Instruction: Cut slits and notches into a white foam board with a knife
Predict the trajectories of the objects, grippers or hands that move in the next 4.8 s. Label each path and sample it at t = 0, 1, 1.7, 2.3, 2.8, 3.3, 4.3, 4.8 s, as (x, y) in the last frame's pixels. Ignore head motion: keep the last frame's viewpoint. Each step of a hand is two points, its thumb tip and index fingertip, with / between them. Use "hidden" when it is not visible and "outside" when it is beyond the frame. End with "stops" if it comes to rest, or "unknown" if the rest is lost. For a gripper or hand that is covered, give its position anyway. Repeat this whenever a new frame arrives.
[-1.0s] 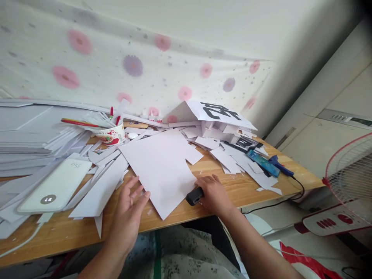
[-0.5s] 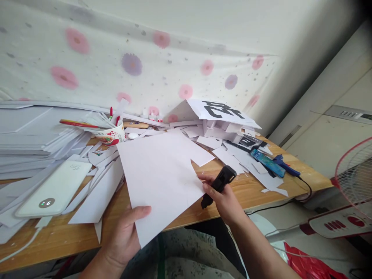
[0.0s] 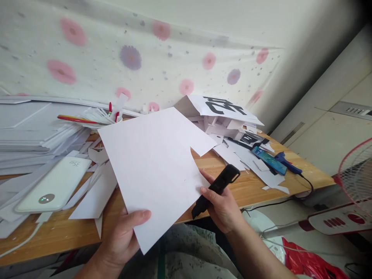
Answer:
large notched white foam board: (154, 170) (157, 180) (152, 173) stops
black utility knife: (216, 191) (216, 167) (229, 162) (225, 176) (220, 178) (217, 178) (217, 186) (224, 194)
left hand: (153, 210)/(154, 191) (170, 240)/(175, 237) (166, 204)/(192, 188) (192, 222)/(189, 199) (191, 221)/(192, 195) (193, 222)/(193, 192) (193, 240)/(193, 196) (193, 238)/(193, 196)
right hand: (202, 186)/(200, 170) (208, 172)/(203, 164) (218, 160)/(217, 158) (208, 172)/(209, 168) (202, 176)/(204, 170) (201, 176)/(201, 169) (201, 182)/(199, 177) (207, 189)/(206, 183)

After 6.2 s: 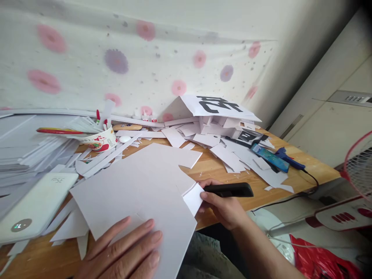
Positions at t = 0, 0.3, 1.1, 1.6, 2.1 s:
large notched white foam board: (141, 196) (139, 200) (137, 201) stops
black utility knife: (228, 190) (225, 193) (246, 209) (234, 211) (232, 217)
small white foam cutout: (194, 199) (195, 202) (206, 202) (210, 181) (214, 163)
right hand: (203, 195)/(201, 190) (199, 196)/(200, 191) (215, 199)/(216, 198) (214, 200)/(212, 185) (216, 214)/(208, 195)

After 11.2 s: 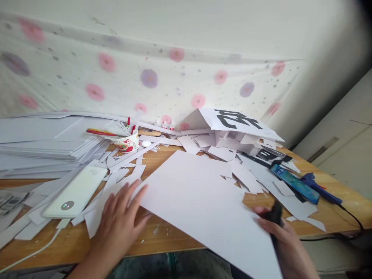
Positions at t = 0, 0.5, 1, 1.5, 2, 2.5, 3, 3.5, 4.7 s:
large notched white foam board: (209, 205) (211, 222) (172, 208) (170, 201) (168, 196) stops
black utility knife: (274, 221) (307, 235) (230, 222) (215, 214) (202, 159) (205, 158) (203, 147) (226, 168) (254, 216)
long wide white foam offcut: (105, 203) (128, 179) (125, 171) (125, 176) stops
small narrow white foam scrap: (203, 158) (203, 158) (203, 158) (203, 158) (198, 160) (200, 157) (194, 148) stops
left hand: (145, 210)/(148, 190) (130, 183)/(133, 172) (119, 171)/(132, 163) (162, 255)/(170, 226) (171, 249)/(182, 241) (161, 235)/(172, 231) (160, 238)/(171, 230) (167, 248)/(176, 237) (182, 246)/(189, 227)
right hand: (257, 218)/(255, 211) (283, 229)/(281, 226) (220, 229)/(213, 218) (217, 220)/(203, 209) (205, 162)/(198, 157) (203, 162)/(204, 160) (203, 149)/(203, 147) (225, 174)/(223, 169) (238, 209)/(229, 194)

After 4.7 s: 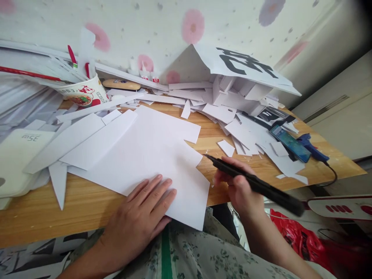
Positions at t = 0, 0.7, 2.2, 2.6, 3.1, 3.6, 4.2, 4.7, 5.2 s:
large notched white foam board: (151, 161) (154, 164) (163, 167) (161, 163) stops
black utility knife: (255, 184) (199, 209) (257, 151) (229, 152) (225, 154) (221, 156) (218, 162) (220, 166) (223, 170)
left hand: (167, 212)/(175, 193) (117, 175)/(115, 157) (185, 144)/(190, 145) (182, 143)/(192, 143) (183, 143)/(192, 144) (184, 143)/(195, 141) stops
right hand: (236, 178)/(224, 160) (196, 220)/(184, 209) (223, 138)/(222, 136) (205, 147)/(208, 140) (203, 148)/(204, 141) (202, 150)/(201, 142) (203, 154)/(200, 146) (204, 158)/(200, 149) (206, 162)/(202, 152)

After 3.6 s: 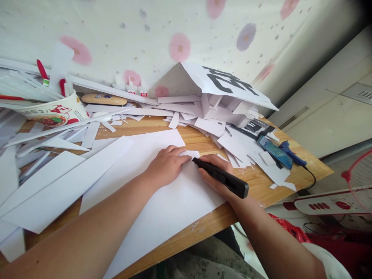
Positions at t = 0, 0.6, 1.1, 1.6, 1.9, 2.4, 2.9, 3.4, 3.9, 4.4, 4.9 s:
large notched white foam board: (156, 190) (156, 190) (156, 190) (156, 190) (156, 190) (156, 190) (156, 190) (156, 190) (156, 190) (156, 190) (159, 202)
black utility knife: (221, 176) (220, 183) (222, 188) (226, 192) (226, 192) (234, 210) (244, 230) (260, 256) outside (257, 208) (221, 190)
left hand: (180, 162)/(192, 159) (181, 160)/(192, 159) (181, 160)/(192, 159) (181, 161)/(193, 159) (185, 164)/(196, 164) (185, 163)/(196, 163) (184, 164)/(196, 163) (183, 164)/(195, 163) (184, 163)/(195, 160) (187, 166)/(189, 154) (196, 164)/(190, 159)
right hand: (201, 170)/(200, 162) (202, 175)/(199, 167) (204, 179)/(199, 171) (206, 183)/(202, 174) (207, 183)/(203, 175) (213, 193)/(208, 185) (219, 206)/(213, 196) (228, 223)/(222, 212) (243, 249)/(239, 239) (247, 194)/(241, 190) (229, 190)/(218, 186)

